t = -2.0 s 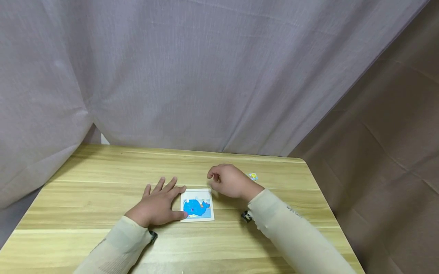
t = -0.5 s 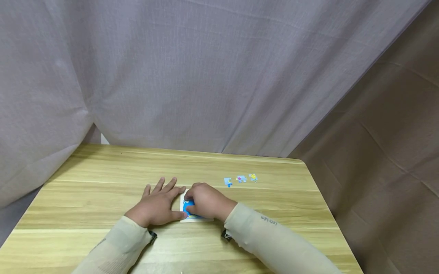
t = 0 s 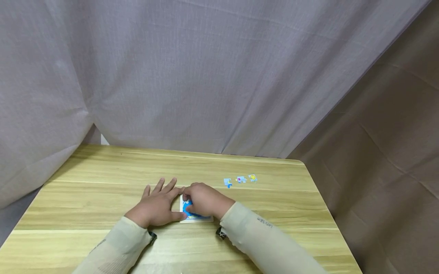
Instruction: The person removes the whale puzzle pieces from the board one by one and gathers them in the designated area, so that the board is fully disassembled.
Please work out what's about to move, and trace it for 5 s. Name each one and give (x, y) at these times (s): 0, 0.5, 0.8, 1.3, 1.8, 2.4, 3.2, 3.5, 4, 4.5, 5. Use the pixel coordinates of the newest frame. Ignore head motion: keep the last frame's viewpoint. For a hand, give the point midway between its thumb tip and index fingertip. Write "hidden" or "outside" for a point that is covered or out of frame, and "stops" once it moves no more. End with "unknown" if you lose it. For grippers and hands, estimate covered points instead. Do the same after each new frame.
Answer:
blue whale head puzzle piece: (186, 205) (186, 205) (186, 204) (187, 204) (188, 205) (191, 203) (215, 189) (227, 185) (233, 190) (231, 194) (231, 195)
right hand: (193, 205) (193, 206) (194, 206) (193, 205) (195, 204) (198, 200) (224, 187) (236, 183) (243, 186) (240, 190) (240, 192)

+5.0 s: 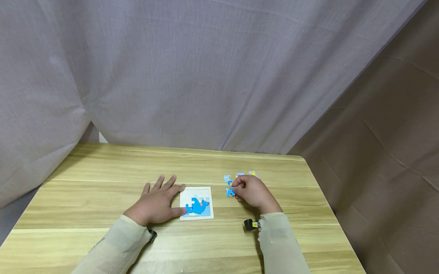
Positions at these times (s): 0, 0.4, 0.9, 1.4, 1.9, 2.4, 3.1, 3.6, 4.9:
right hand: (241, 189) (240, 189) (241, 190) (240, 189) (236, 185) (221, 192) (205, 200) stops

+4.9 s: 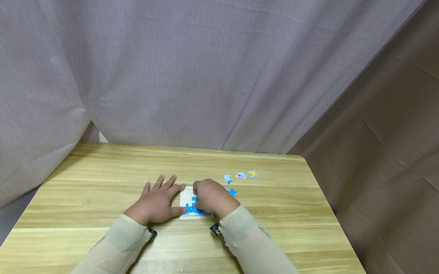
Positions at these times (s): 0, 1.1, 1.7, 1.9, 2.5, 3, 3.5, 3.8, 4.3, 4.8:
blue whale back puzzle piece: (195, 201) (196, 200) (196, 201) (195, 202) (195, 202) (201, 198) (217, 187) (229, 183) (242, 185) (245, 189)
right hand: (203, 201) (203, 200) (203, 199) (203, 197) (202, 198) (208, 193) (224, 181) (236, 176) (251, 178) (253, 182)

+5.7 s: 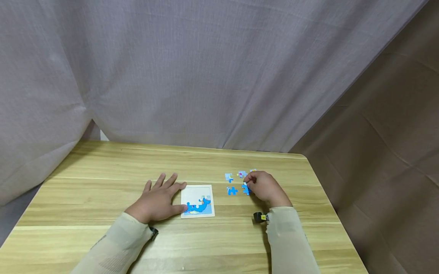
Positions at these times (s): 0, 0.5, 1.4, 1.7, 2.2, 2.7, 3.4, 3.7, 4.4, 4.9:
right hand: (254, 183) (254, 182) (251, 180) (243, 180) (221, 190) (211, 197) (211, 199) stops

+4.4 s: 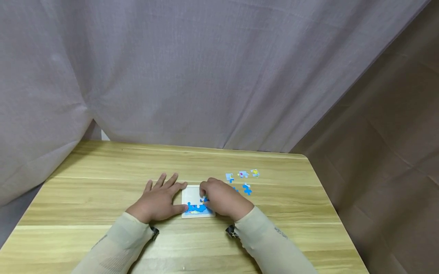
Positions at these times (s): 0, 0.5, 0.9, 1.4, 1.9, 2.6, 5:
whale tail puzzle piece: (206, 199) (205, 201) (205, 202) (205, 202) (210, 198) (233, 186) (260, 188)
right hand: (212, 200) (212, 201) (213, 201) (214, 202) (215, 198) (240, 183) (269, 184)

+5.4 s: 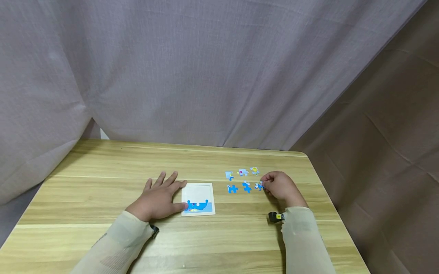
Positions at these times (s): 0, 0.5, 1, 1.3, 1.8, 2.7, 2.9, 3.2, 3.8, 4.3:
right hand: (268, 182) (269, 182) (265, 178) (254, 178) (225, 191) (200, 206) stops

